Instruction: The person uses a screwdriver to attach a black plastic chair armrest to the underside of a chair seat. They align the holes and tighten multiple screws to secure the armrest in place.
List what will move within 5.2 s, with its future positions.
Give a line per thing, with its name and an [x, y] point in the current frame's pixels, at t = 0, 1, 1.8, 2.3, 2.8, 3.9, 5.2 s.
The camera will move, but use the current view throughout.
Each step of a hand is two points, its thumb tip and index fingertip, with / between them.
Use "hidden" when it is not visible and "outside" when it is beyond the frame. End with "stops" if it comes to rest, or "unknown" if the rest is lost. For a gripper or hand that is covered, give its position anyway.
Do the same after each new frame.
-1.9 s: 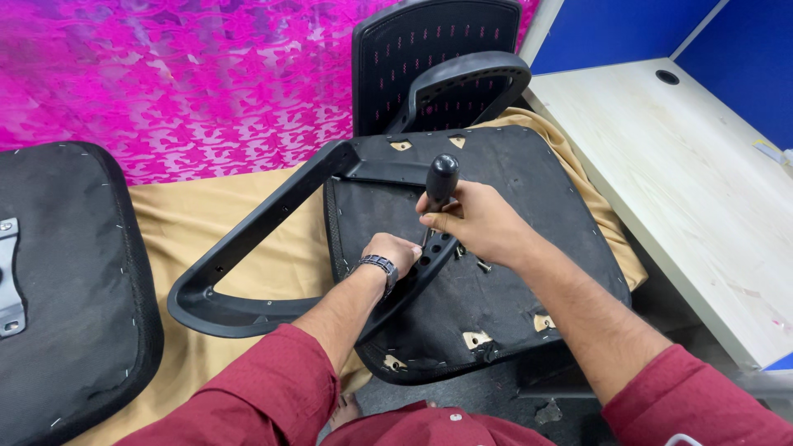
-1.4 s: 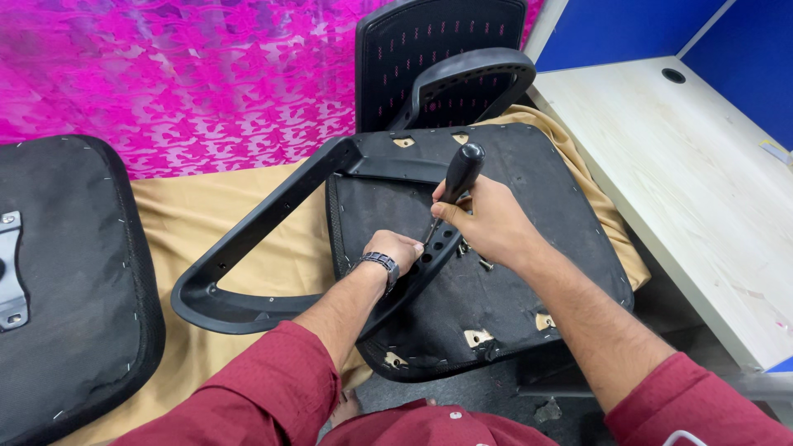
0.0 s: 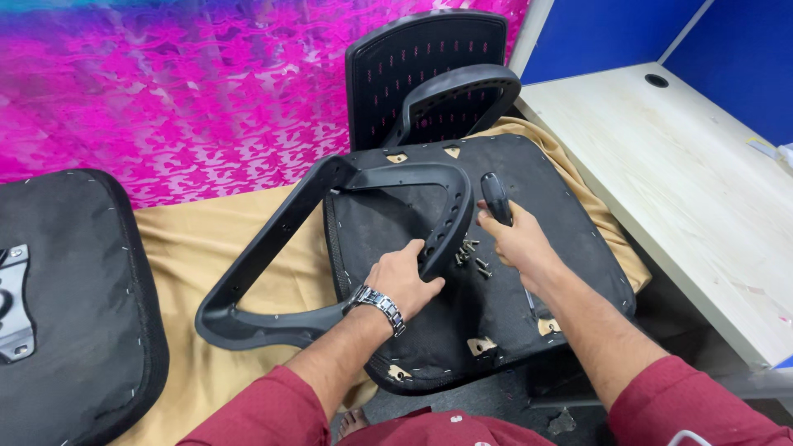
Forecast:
black plastic loop armrest: [446, 235] [308, 224] [307, 245] [297, 230] [293, 234] [294, 243] [296, 245]
black-handled screwdriver: [503, 221] [514, 246] [519, 221] [506, 215] [428, 257] [372, 288] [378, 218]
left hand: [440, 285]/[423, 251] [320, 274]/[336, 274] [318, 271]/[277, 280] [309, 261]/[313, 269] [307, 267]/[327, 279] [359, 308]/[344, 299] [363, 308]/[347, 302]
right hand: [482, 215]/[481, 212] [491, 245]/[492, 247] [502, 228]/[506, 225] [483, 217]/[488, 220] [410, 266]/[416, 264] [372, 311]/[378, 307] [373, 223]/[367, 206]

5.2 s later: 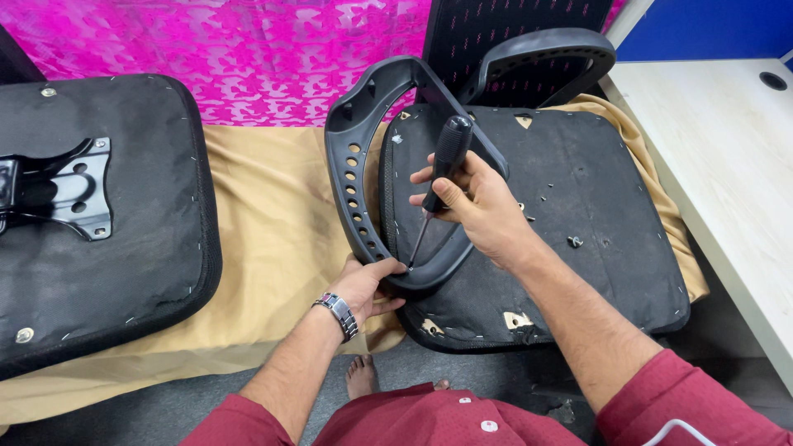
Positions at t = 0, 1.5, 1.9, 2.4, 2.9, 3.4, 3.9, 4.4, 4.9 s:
black-handled screwdriver: [441, 176] [428, 209] [425, 210] [426, 214] [418, 210] [434, 214] [439, 216] [441, 214] [435, 211]
right hand: [436, 180]/[430, 162] [412, 243]/[412, 220] [410, 245]/[410, 225] [412, 249]/[402, 221] [418, 244]/[401, 219] [419, 248]/[406, 231] [419, 256]/[416, 237] [415, 251]/[426, 230] [420, 253]/[422, 229]

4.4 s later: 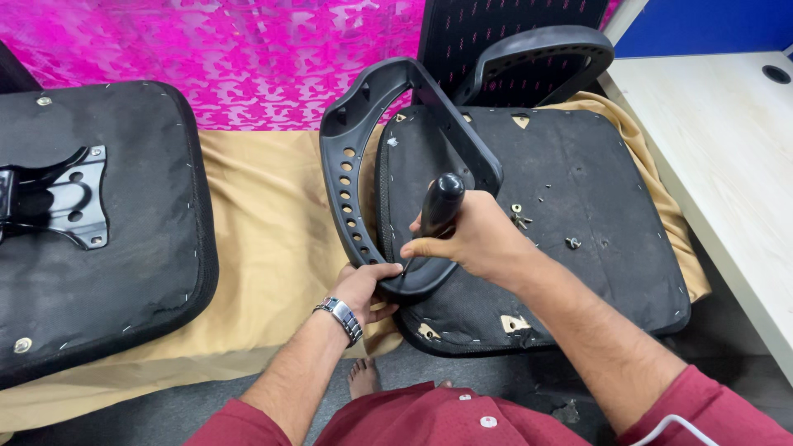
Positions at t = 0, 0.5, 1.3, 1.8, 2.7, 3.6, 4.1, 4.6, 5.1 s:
black plastic loop armrest: [342, 195] [341, 195] [343, 197] [333, 202] [310, 186] [311, 188] [316, 184] [310, 183] [301, 181]
black-handled screwdriver: [434, 217] [428, 214] [445, 220] [565, 177] [562, 205] [521, 192] [416, 226] [382, 227] [373, 226]
left hand: [398, 266]/[390, 266] [399, 267]/[391, 266] [397, 270]/[394, 272] [376, 267]/[367, 269] [301, 243]/[309, 250] [376, 260]/[364, 276] [377, 270]/[377, 261] [376, 268]/[378, 255] [371, 265]/[372, 249]
right hand: [409, 255]/[419, 233] [414, 256]/[416, 232] [422, 255]/[426, 236] [539, 192]/[537, 186] [539, 208]/[538, 206] [493, 191]/[496, 196] [401, 247]/[409, 252] [381, 251]/[389, 242] [376, 249]/[384, 240]

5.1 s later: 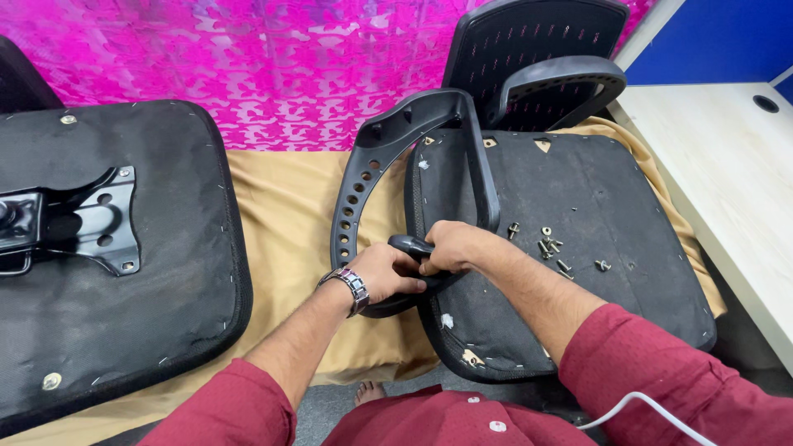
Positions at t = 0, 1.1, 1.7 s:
black plastic loop armrest: [349, 204] [351, 212] [363, 215]
black-handled screwdriver: [419, 249] [475, 188] [482, 199]
left hand: [422, 289]/[418, 271] [423, 270]/[422, 266] [431, 275]/[431, 258]
right hand: [423, 272]/[428, 262] [464, 188]/[461, 187] [470, 203]/[467, 199]

